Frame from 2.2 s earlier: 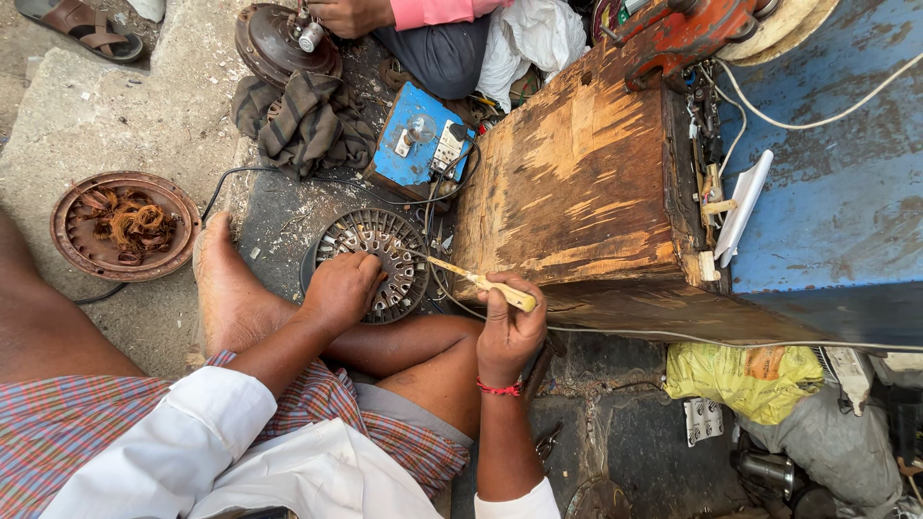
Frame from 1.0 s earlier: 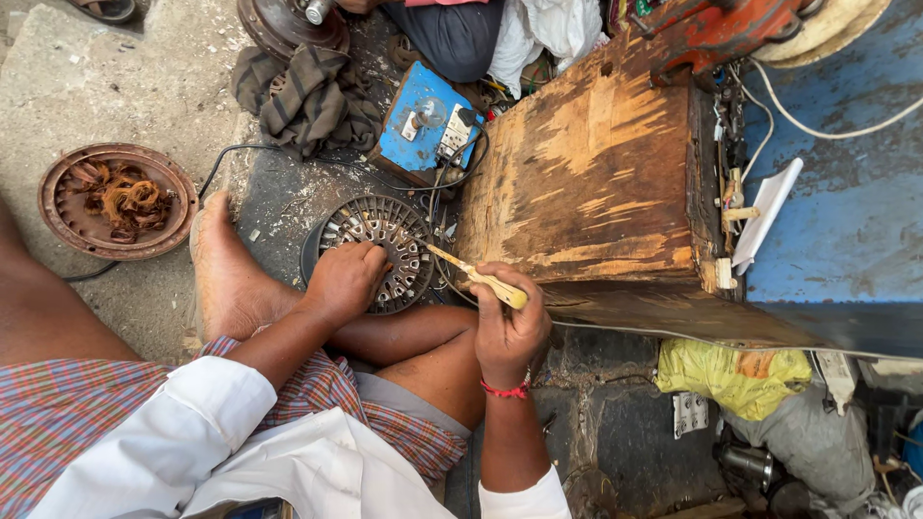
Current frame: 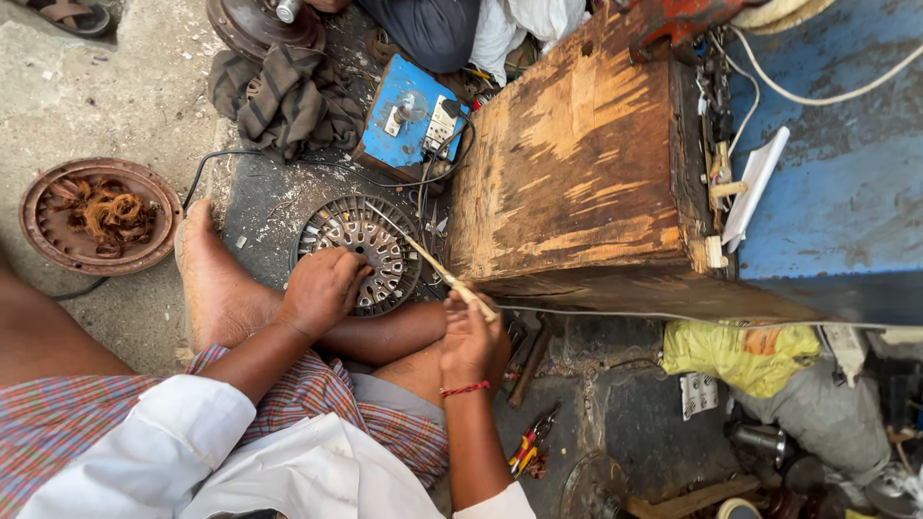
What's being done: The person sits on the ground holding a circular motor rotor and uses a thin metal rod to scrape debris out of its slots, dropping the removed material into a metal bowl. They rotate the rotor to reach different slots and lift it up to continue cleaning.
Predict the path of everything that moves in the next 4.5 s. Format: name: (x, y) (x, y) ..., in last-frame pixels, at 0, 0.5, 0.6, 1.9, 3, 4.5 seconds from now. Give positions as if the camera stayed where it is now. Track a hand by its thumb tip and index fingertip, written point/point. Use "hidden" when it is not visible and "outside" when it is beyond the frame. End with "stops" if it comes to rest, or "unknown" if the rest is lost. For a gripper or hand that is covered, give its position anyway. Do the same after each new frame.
round slotted metal motor rotor: (362, 261) (357, 281) (355, 290) (336, 299) (333, 301) (328, 296)
thin screwdriver with pale yellow handle: (431, 259) (383, 286) stops
left hand: (368, 272)/(359, 266) (360, 299)/(358, 286) (353, 316)/(360, 296) (330, 290)/(328, 277) (332, 287)/(320, 285) (317, 282)/(314, 274)
right hand: (475, 302)/(476, 293) (413, 293)/(426, 266) (391, 281)/(393, 254) (372, 272)/(374, 254) (363, 270)/(369, 266) (367, 265)/(365, 238)

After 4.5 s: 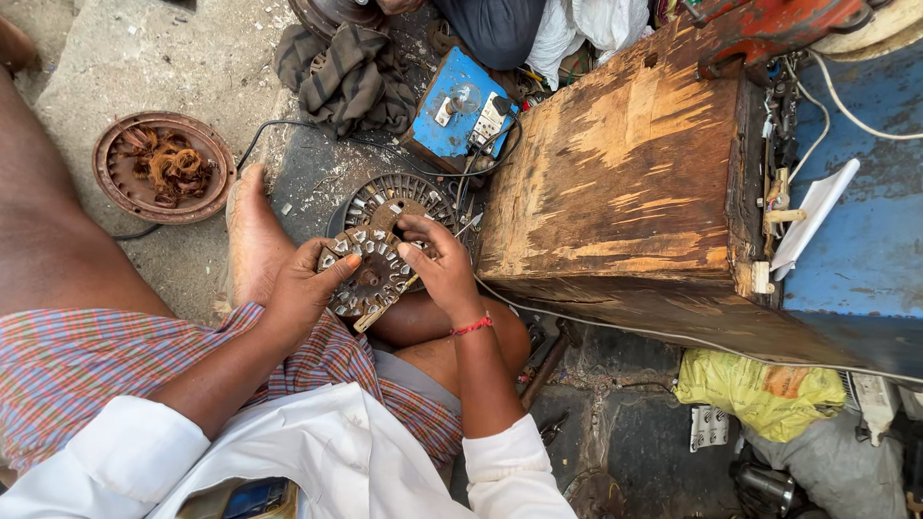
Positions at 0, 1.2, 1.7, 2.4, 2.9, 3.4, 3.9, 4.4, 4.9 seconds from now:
round slotted metal motor rotor: (363, 274) (367, 272) (354, 272) (359, 293) (364, 296) (357, 292) (359, 294) (360, 277) (372, 282)
left hand: (355, 259)/(352, 251) (363, 269)/(356, 259) (338, 265)/(340, 254) (342, 292)/(345, 278) (349, 297)/(352, 284) (344, 285)/(346, 277) (352, 279)/(351, 274) (370, 258)/(367, 249) (384, 260)/(372, 237)
right hand: (404, 249)/(405, 222) (387, 242)/(392, 236) (478, 222)/(478, 214) (385, 280)/(376, 260) (390, 285)/(387, 265) (378, 270)/(378, 256) (394, 275)/(391, 264) (407, 270)/(404, 259) (407, 262)/(412, 261)

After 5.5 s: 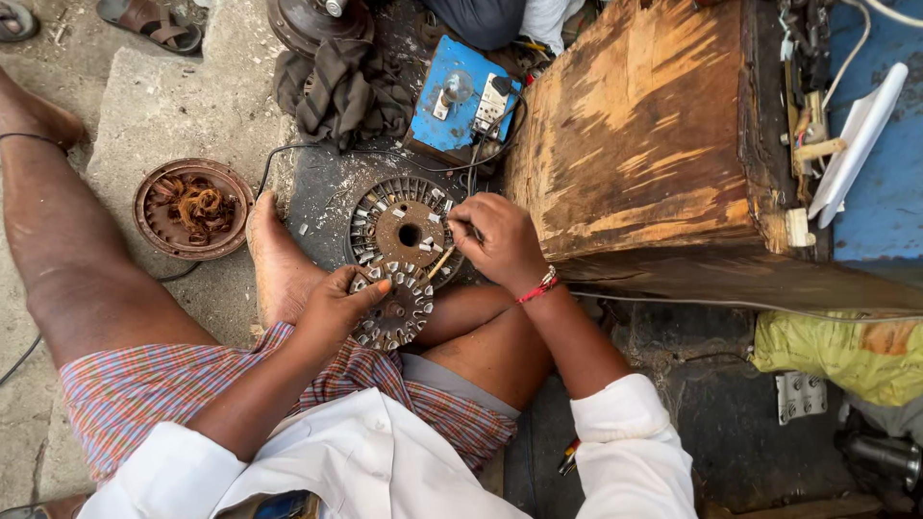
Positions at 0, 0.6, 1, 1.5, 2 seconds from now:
round slotted metal motor rotor: (388, 304) (382, 290) (380, 292) (372, 271) (357, 280)
left hand: (385, 285)/(386, 279) (367, 274)/(367, 267) (378, 287)/(372, 278) (371, 271)/(361, 272) (334, 269)/(334, 260)
right hand: (455, 224)/(456, 220) (433, 264)/(421, 256) (427, 270)/(431, 268) (427, 264)/(435, 265) (489, 221)/(486, 214)

